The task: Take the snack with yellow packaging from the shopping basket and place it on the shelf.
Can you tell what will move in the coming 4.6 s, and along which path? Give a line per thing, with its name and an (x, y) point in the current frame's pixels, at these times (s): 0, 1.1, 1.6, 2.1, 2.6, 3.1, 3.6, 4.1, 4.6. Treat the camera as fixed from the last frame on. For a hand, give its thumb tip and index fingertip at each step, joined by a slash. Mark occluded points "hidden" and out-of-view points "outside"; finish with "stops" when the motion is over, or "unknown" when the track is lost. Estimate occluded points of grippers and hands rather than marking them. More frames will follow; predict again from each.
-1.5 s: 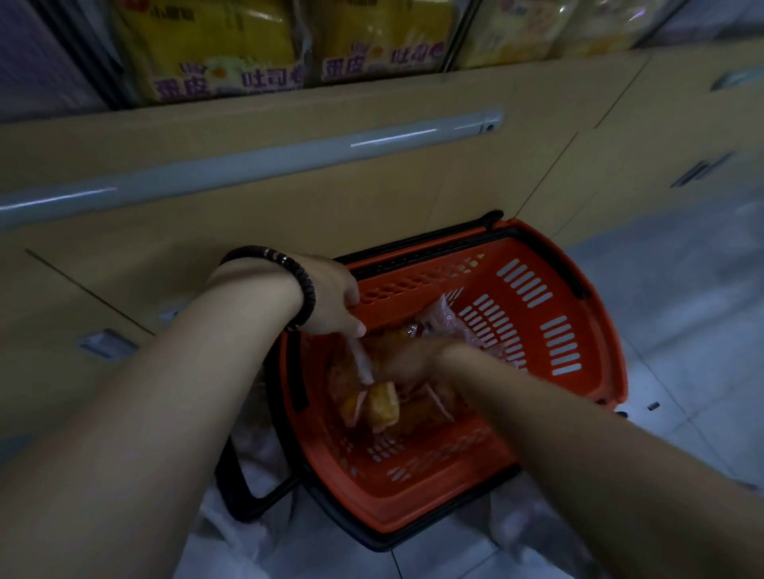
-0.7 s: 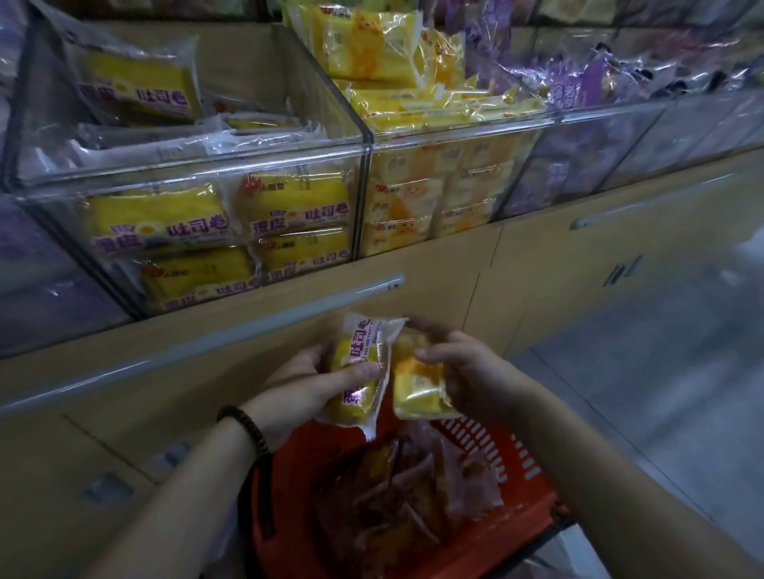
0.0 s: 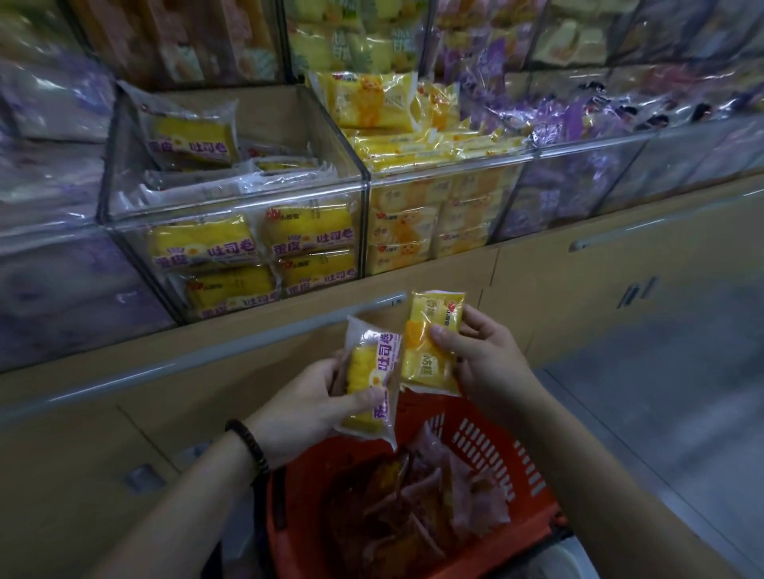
yellow toast roll packet with purple lettering: (370, 380) (261, 59) (267, 82) (244, 90) (254, 102) (262, 132) (270, 137) stops
yellow cake packet with orange cartoon: (432, 341) (443, 97) stops
left hand: (379, 398)/(379, 371) (256, 71)/(243, 43) (259, 85)/(249, 46) (244, 92)/(236, 60) (181, 103)/(199, 92) (200, 112)/(200, 104) (205, 96)/(208, 76) (271, 130)/(272, 121) (354, 454)/(353, 442)
right hand: (436, 334)/(429, 311) (445, 79)/(422, 73) (452, 50)/(433, 44) (230, 89)/(223, 46) (259, 81)/(240, 61) (263, 108)/(254, 97) (259, 94)/(237, 63) (323, 153)/(313, 140) (399, 468)/(411, 468)

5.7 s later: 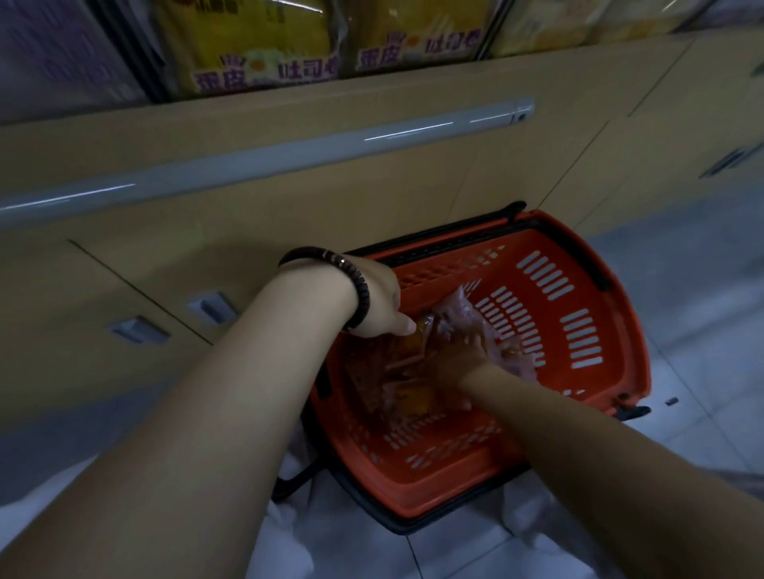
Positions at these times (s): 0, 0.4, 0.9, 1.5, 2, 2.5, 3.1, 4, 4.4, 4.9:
yellow toast roll packet with purple lettering: hidden (434, 327) (393, 288) (424, 281) (469, 322) (443, 291) (358, 165) outside outside outside
yellow toast roll packet with purple lettering: hidden (459, 353) (496, 301) (501, 303) (513, 325) (479, 255) outside outside outside outside
left hand: (419, 321)/(388, 313) (437, 364)/(433, 284) (445, 299)/(426, 291) (478, 278)/(459, 274) (560, 338)/(555, 262) (535, 256)/(499, 242) unknown
right hand: (433, 380)/(430, 337) (445, 346)/(464, 328) (541, 296)/(527, 285) (552, 326)/(567, 174) (543, 291)/(555, 192) (541, 282)/(535, 230) unknown

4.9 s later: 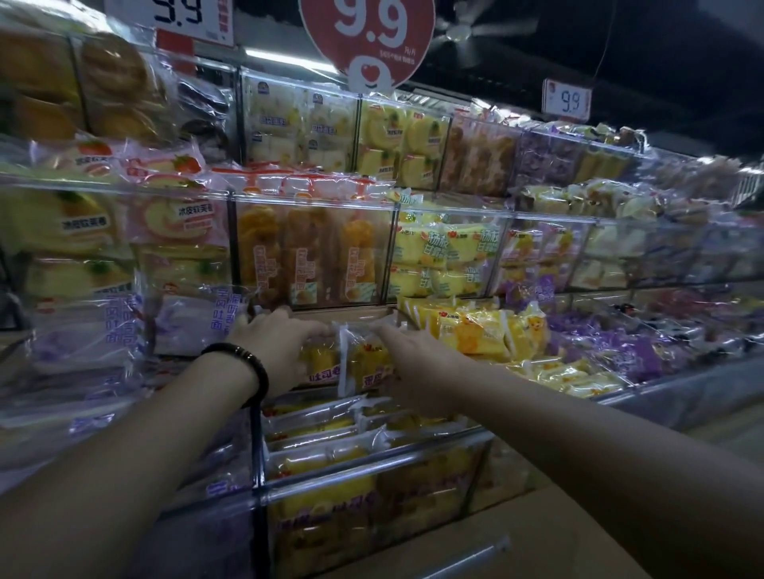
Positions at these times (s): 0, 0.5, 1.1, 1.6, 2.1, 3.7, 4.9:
yellow toast roll packet with purple lettering: (316, 361) (292, 366) stops
left hand: (310, 360)/(339, 322) (467, 447)/(480, 436) outside outside outside outside outside
right hand: (394, 384)/(367, 322) (462, 449)/(444, 430) outside outside outside outside outside

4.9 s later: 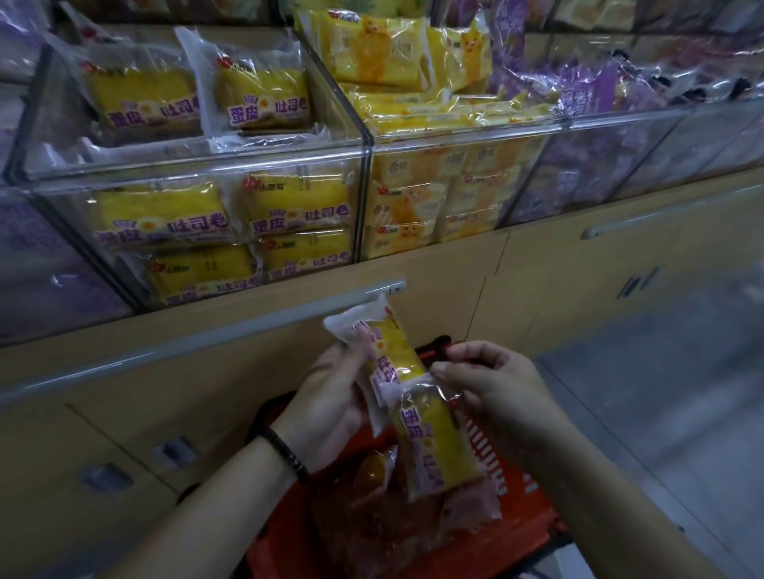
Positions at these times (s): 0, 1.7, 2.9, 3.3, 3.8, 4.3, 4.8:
yellow toast roll packet with purple lettering: (380, 352) (135, 31) (173, 111) (170, 117) (148, 104) stops
yellow toast roll packet with purple lettering: (434, 436) (264, 87) (276, 113) (264, 124) (268, 97) stops
left hand: (378, 333)/(390, 342) (100, 4)/outside (154, 100)/(171, 47) (156, 100)/(180, 57) (231, 119)/(235, 104) (368, 454)/(361, 450) (370, 491)/(353, 468)
right hand: (433, 380)/(442, 361) (194, 40)/outside (251, 100)/(222, 56) (215, 91)/(243, 78) (334, 87)/(337, 91) (446, 426)/(450, 429) (466, 530)/(452, 476)

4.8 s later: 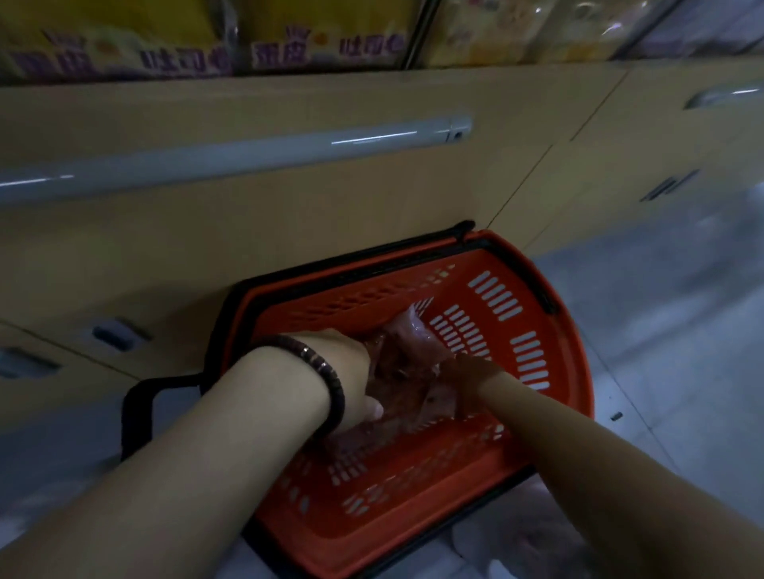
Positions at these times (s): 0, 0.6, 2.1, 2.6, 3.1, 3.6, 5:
yellow toast roll packet with purple lettering: hidden hidden (396, 283) (429, 286) (411, 246) (495, 188) hidden
yellow toast roll packet with purple lettering: hidden hidden (479, 289) (462, 346) (449, 260) (550, 155) outside
left hand: (388, 404)/(359, 371) (390, 383)/(360, 361) (418, 275)/(391, 262) (457, 305)/(458, 266) (480, 284)/(468, 246) unknown
right hand: (455, 421)/(442, 369) (458, 402)/(448, 375) (541, 276)/(547, 274) (503, 324)/(506, 284) (513, 271)/(505, 221) (702, 325)/outside unknown

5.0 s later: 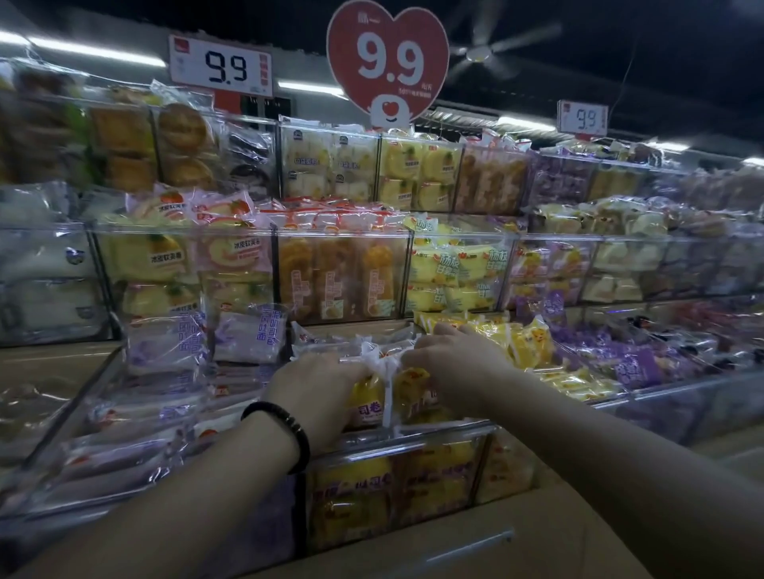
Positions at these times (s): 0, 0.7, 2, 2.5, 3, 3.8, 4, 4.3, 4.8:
yellow toast roll packet with purple lettering: (358, 394) (362, 410) stops
left hand: (357, 395)/(376, 363) (403, 406)/(407, 389) outside outside outside outside outside outside outside
right hand: (425, 382)/(392, 357) (425, 397)/(423, 354) outside outside outside outside outside outside/(600, 578) outside/(545, 574)

